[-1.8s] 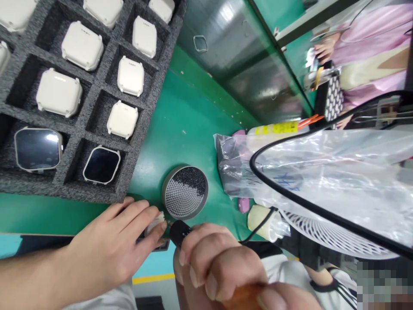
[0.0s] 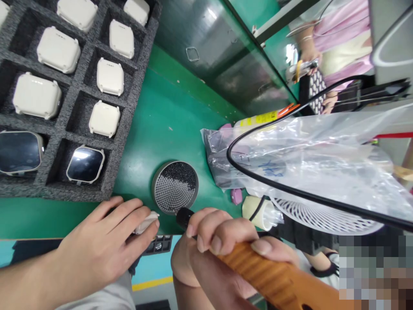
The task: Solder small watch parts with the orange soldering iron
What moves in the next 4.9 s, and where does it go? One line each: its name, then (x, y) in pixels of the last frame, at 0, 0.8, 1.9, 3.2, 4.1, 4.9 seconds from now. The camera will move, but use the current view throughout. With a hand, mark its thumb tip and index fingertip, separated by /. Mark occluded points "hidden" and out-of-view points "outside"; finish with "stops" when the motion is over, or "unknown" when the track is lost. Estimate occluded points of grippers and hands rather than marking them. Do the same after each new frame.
orange corded soldering iron / driver tool: (265, 274) (237, 282) (237, 290) (259, 290) (218, 274) (209, 264)
right hand: outside/(261, 249) (264, 285)/(227, 293) (249, 295)/(234, 268) outside/(279, 291) (238, 271)/(198, 279) (233, 265)/(196, 270)

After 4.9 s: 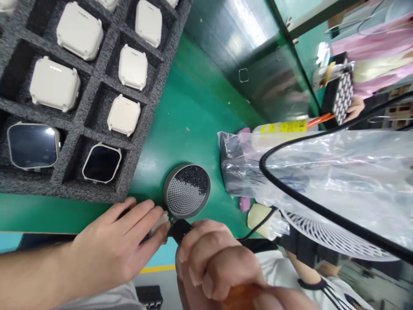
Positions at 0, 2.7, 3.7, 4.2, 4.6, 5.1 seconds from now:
orange corded soldering iron / driver tool: (239, 295) outside outside outside outside hidden
white watch case: (158, 224) (110, 258) (130, 222) (130, 222) (130, 222) (126, 218)
left hand: (154, 241)/(166, 225) (105, 263)/(116, 233) unknown

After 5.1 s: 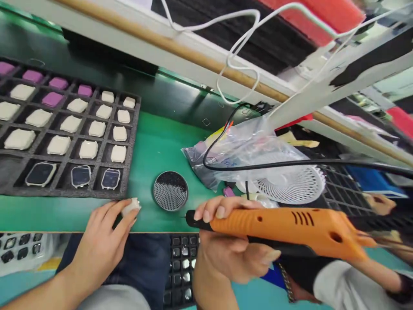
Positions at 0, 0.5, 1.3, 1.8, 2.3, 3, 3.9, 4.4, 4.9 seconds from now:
orange corded soldering iron / driver tool: (277, 227) (232, 207) (208, 209) (188, 204) (193, 202) (201, 199) (202, 198) (191, 206) hidden
white watch case: (130, 208) (145, 214) (150, 214) (150, 214) (149, 214) (147, 216) (150, 212) stops
left hand: (127, 222)/(139, 210) (139, 222)/(152, 214) (148, 226)/(158, 215) (146, 225)/(158, 216) (147, 224)/(157, 214) (139, 228)/(157, 213) (143, 226)/(158, 216) (145, 225)/(157, 214) (147, 224)/(156, 214)
right hand: (276, 250)/(247, 203) (251, 229)/(212, 191) (221, 212)/(211, 197) (190, 213)/(192, 198) unknown

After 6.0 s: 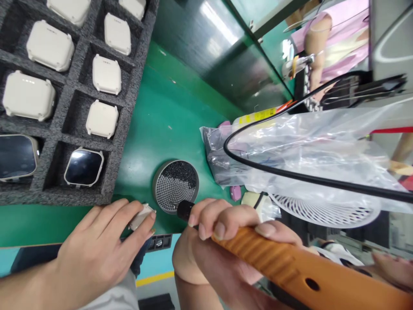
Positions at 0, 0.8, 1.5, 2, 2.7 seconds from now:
orange corded soldering iron / driver tool: (274, 260) (258, 283) (210, 249) (223, 270) (273, 255)
left hand: (136, 229)/(152, 215) (134, 238)/(154, 220) (137, 235)/(154, 218) (136, 234)/(153, 216) (143, 234)/(154, 219)

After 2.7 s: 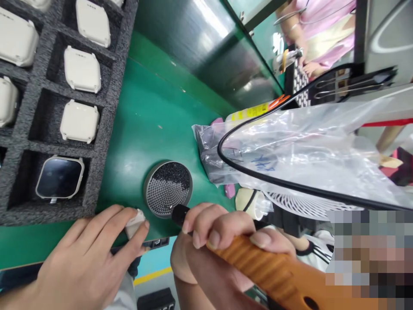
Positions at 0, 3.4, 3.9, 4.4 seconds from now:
orange corded soldering iron / driver tool: (268, 269) (271, 302) (273, 309) hidden
white watch case: (135, 224) hidden hidden outside
right hand: (303, 294)/(260, 241) outside/(237, 274) outside/(242, 273) unknown

